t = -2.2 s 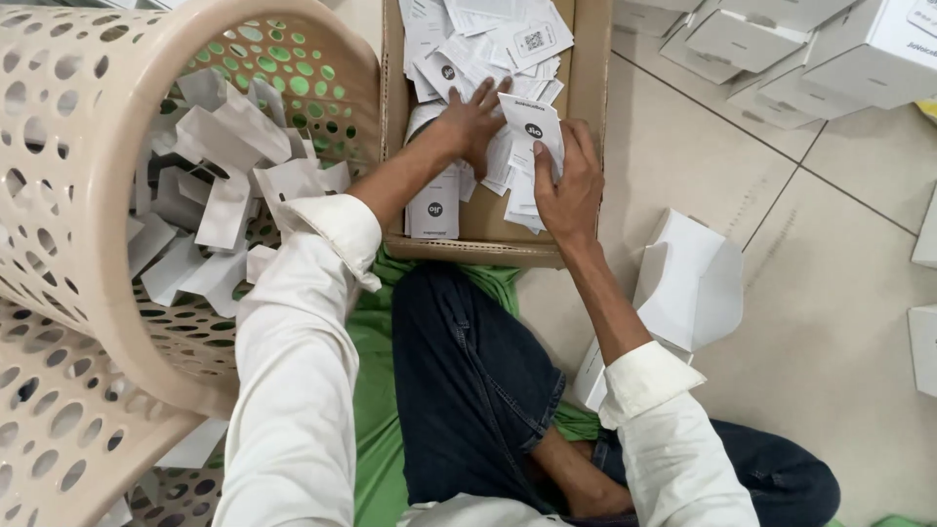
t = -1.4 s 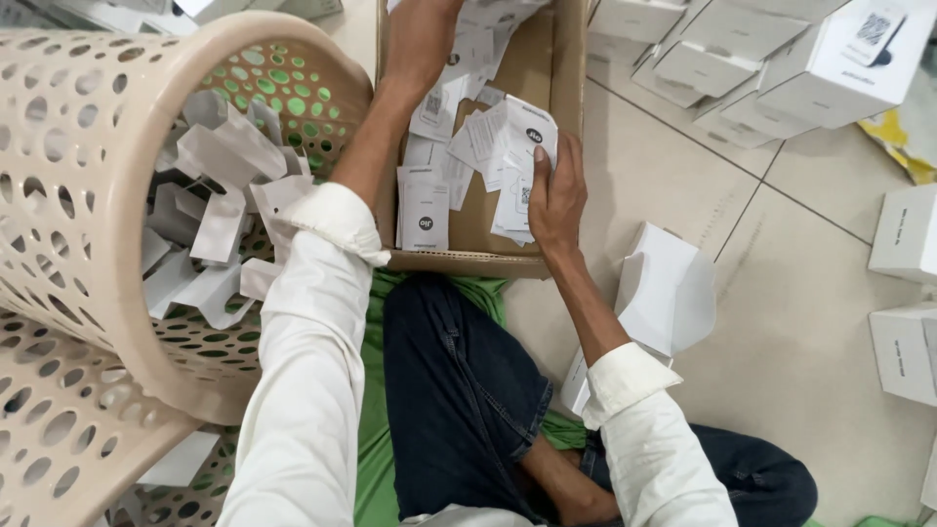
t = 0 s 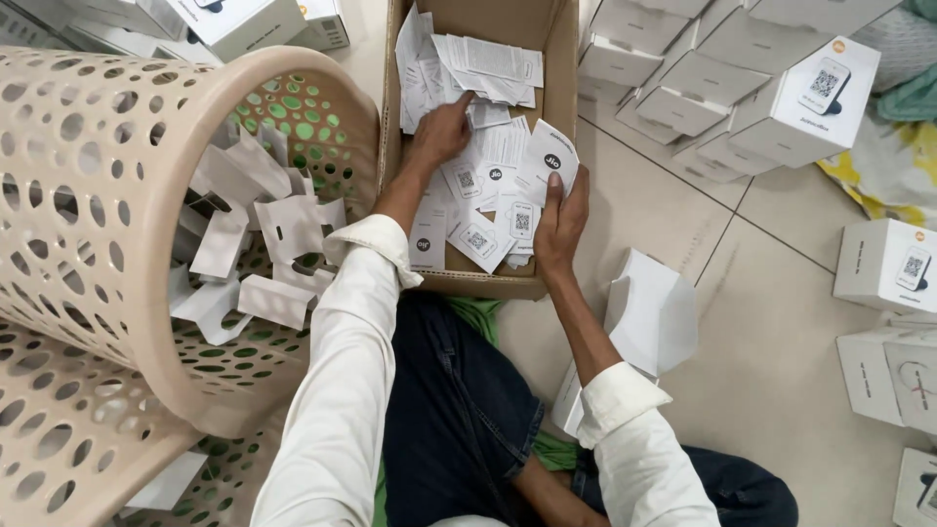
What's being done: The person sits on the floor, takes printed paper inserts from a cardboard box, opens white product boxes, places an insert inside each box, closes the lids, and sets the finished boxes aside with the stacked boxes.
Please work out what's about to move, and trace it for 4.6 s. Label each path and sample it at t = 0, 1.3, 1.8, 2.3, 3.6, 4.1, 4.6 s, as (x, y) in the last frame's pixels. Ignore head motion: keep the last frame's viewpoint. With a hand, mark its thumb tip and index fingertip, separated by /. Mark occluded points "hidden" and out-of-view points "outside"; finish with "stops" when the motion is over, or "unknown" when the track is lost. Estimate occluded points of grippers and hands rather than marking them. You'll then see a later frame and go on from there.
white paper leaflets with round logo: (549, 164) (555, 156) (553, 154) (557, 166) (503, 397) (493, 367) (489, 361)
small white sachet: hidden hidden hidden (503, 106) hidden (612, 291) (640, 253)
left hand: (460, 117)/(471, 86) (500, 133)/(517, 114) (487, 129)/(497, 125) (499, 115)/(498, 104) (499, 385)/(497, 366) (474, 345)/(482, 333) (471, 336)/(485, 328)
right hand: (557, 174)/(557, 163) (565, 167)/(564, 158) (564, 166)/(565, 157) (568, 172)/(566, 162) (569, 452)/(562, 401) (623, 310)/(620, 284) (647, 288)/(643, 262)

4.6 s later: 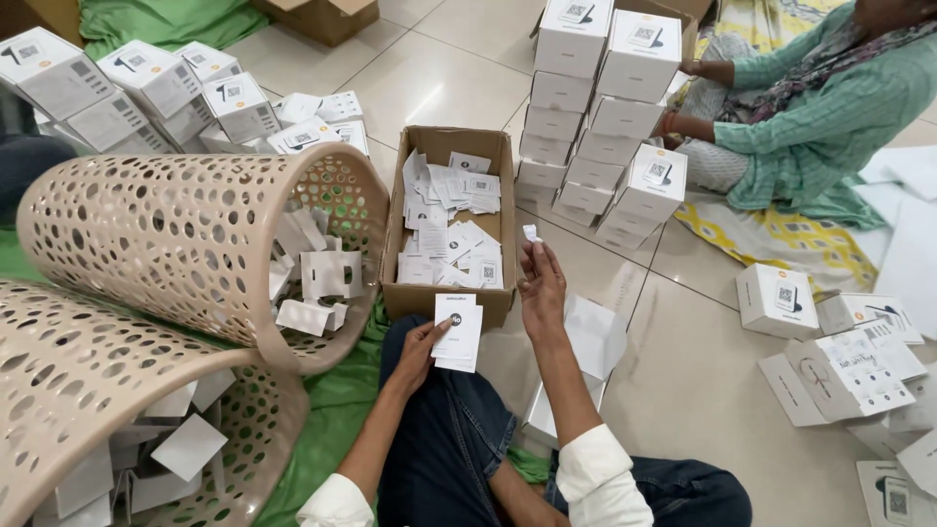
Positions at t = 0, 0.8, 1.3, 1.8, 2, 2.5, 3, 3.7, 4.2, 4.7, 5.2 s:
white paper leaflets with round logo: (457, 331) (454, 337) (454, 335) (466, 347) (491, 361) (570, 413) (573, 412) (570, 415) (570, 415) (570, 415) hidden
small white sachet: (531, 233) (529, 240) (530, 243) (475, 341) hidden hidden hidden hidden hidden hidden hidden
white cardboard insert with slot: (331, 274) (331, 274) (331, 274) (331, 274) (331, 274) (331, 274) (331, 274) (309, 325) (375, 336) (561, 457) (571, 415)
left hand: (446, 324)/(456, 324) (445, 332)/(454, 328) (444, 333)/(454, 329) (467, 345)/(469, 342) (491, 356)/(493, 352) (575, 409)/(582, 381) (584, 414)/(560, 371) (303, 329)/(271, 331) (340, 341)/(330, 329) (562, 424)/(570, 413) (563, 399)/(572, 387)
right hand: (538, 250)/(536, 241) (536, 256)/(534, 250) (540, 259)/(532, 256) (478, 349)/(481, 341) (507, 363)/(530, 332) (603, 427)/(622, 408) (597, 427)/(611, 409) (306, 321)/(301, 300) (382, 364)/(370, 356) (601, 442)/(610, 419) (602, 406)/(606, 396)

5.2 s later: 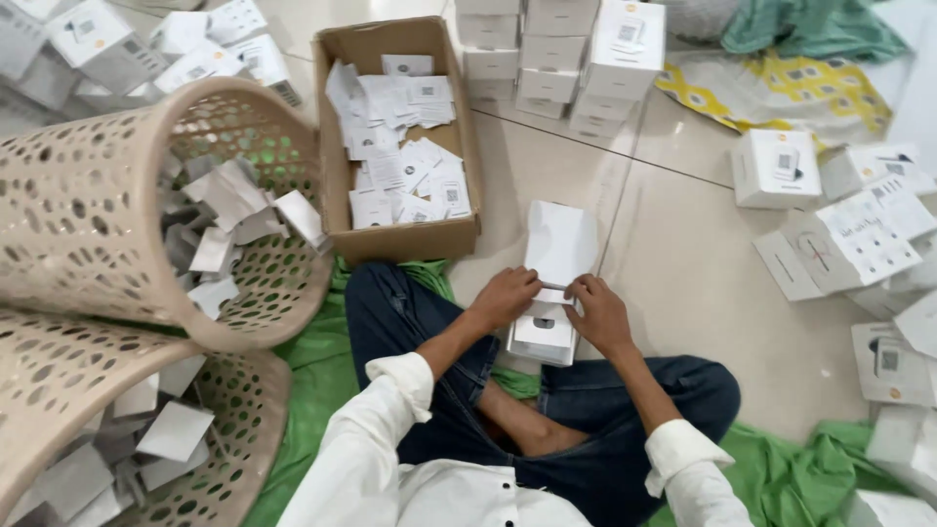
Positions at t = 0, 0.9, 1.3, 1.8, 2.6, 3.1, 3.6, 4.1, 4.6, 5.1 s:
white product box: (546, 316) (546, 316) (546, 316) (546, 316) (546, 316) (546, 316) (553, 295) (541, 304) stops
white cardboard insert with round hole: hidden (124, 451) (222, 425) (420, 345) (510, 390) (546, 314) (550, 301) (537, 309) (542, 311) (544, 293)
white folded cardboard insert: hidden hidden (198, 497) (257, 468) stops
left hand: (529, 305)/(537, 292) (121, 491)/(81, 497) (184, 461)/(197, 450) (408, 338)/(413, 325) (492, 370)/(509, 353) (520, 322)/(529, 274) (533, 300)/(512, 248) (512, 311)/(518, 263) (514, 313)/(518, 286) (516, 304)/(522, 255)
right hand: (567, 307)/(569, 297) (130, 451)/(115, 411) (239, 431)/(235, 417) (432, 386)/(440, 314) (550, 413)/(550, 355) (573, 336)/(579, 287) (563, 297)/(588, 264) (557, 329)/(577, 286) (562, 329)/(572, 284) (563, 315)/(572, 267)

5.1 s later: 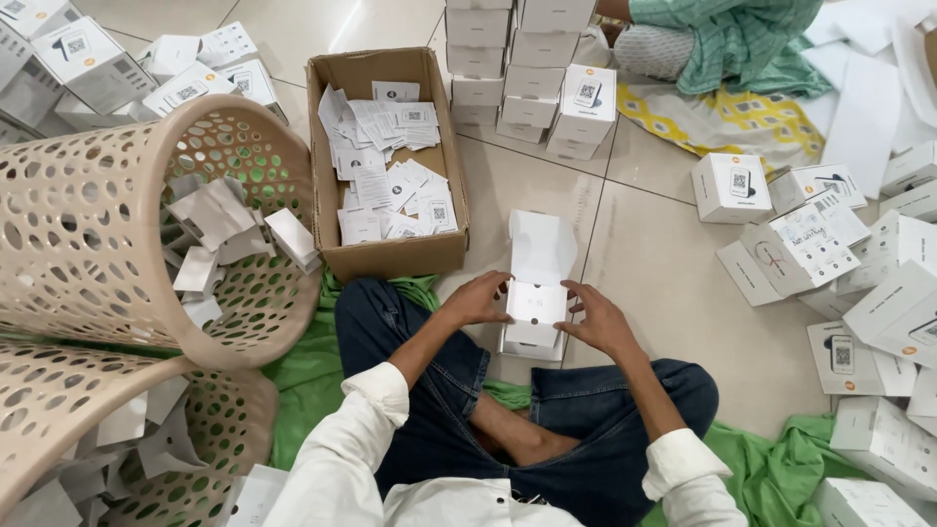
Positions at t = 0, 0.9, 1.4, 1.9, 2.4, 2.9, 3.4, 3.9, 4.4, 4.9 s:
white cardboard insert with round hole: (536, 310) (537, 307) (536, 313) (533, 322) (530, 330) (541, 330) hidden hidden hidden hidden
left hand: (510, 322)/(513, 275) (514, 315)/(506, 262) (521, 339)/(509, 277) (511, 342)/(505, 283) (533, 280)/(501, 262) (519, 318)/(523, 272) (515, 323)/(523, 277) (477, 315)/(519, 285) (516, 344)/(504, 310) (519, 301)/(516, 280)
right hand: (557, 329)/(562, 283) (553, 320)/(574, 271) (541, 342)/(561, 287) (542, 349)/(570, 287) (561, 279)/(563, 274) (567, 311)/(569, 287) (554, 339)/(566, 293) (597, 322)/(586, 287) (552, 348)/(568, 318) (568, 318)/(579, 300)

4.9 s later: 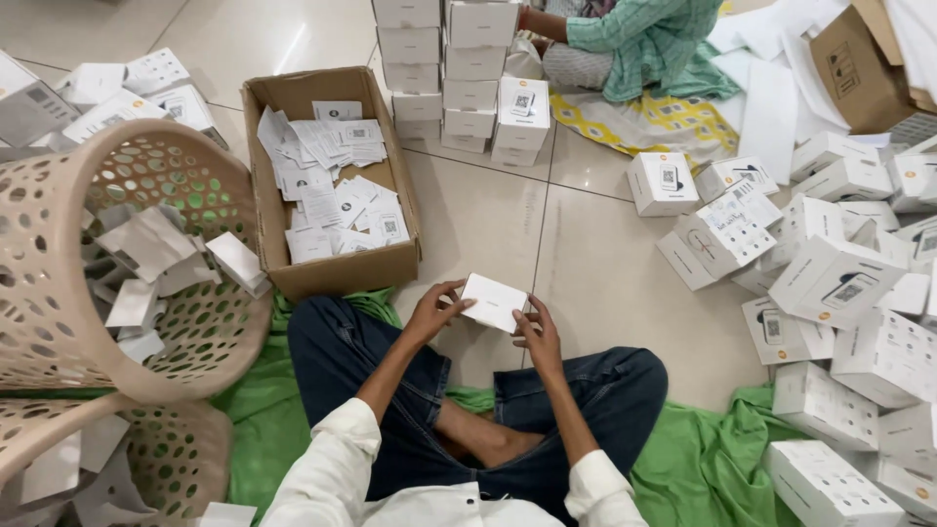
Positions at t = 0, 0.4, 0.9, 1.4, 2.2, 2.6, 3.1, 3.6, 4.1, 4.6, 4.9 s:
white product box: (492, 312) (491, 325) (532, 171) (532, 90) stops
white product box with handwriting: (717, 239) (717, 239) (717, 239) (717, 239) (767, 241) (610, 297) (504, 345) (488, 314) (480, 336) stops
left hand: (468, 302)/(465, 283) (470, 361)/(457, 320) (506, 207)/(497, 173) (529, 238)/(522, 200) (721, 258)/(703, 220) (566, 309)/(555, 292) (496, 403)/(512, 362) (505, 224)/(517, 186) (458, 338)/(462, 293) (259, 226)/(254, 197) (318, 219)/(318, 207)
right hand: (517, 314)/(527, 297) (524, 338)/(525, 327) (566, 180)/(566, 176) (566, 200)/(576, 187) (757, 284)/(765, 280) (634, 307)/(638, 297) (535, 324)/(514, 324) (508, 344)/(515, 323) (497, 341)/(511, 312) (344, 223)/(338, 208) (365, 220)/(357, 213)

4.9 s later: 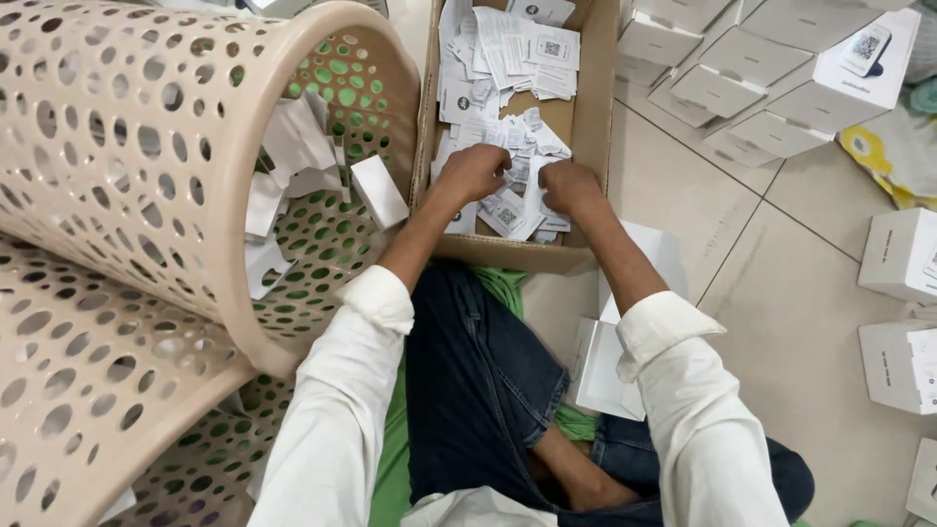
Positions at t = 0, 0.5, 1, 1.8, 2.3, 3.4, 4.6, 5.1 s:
white paper leaflets with QR code: hidden (497, 121) (504, 68) (500, 81) (504, 81) (507, 65) (519, 82) (515, 88)
left hand: (500, 177)/(505, 161) (487, 130)/(491, 92) (511, 68)/(511, 55) (507, 78)/(503, 44) (507, 84)/(510, 73) (506, 49)/(501, 50) (521, 80)/(519, 59) (517, 93)/(509, 60)
right hand: (547, 191)/(540, 179) (543, 150)/(543, 135) (553, 108)/(540, 84) (554, 106)/(544, 75) (554, 104)/(552, 68) (518, 149)/(515, 139) (535, 106)/(539, 75) (537, 108)/(543, 89)

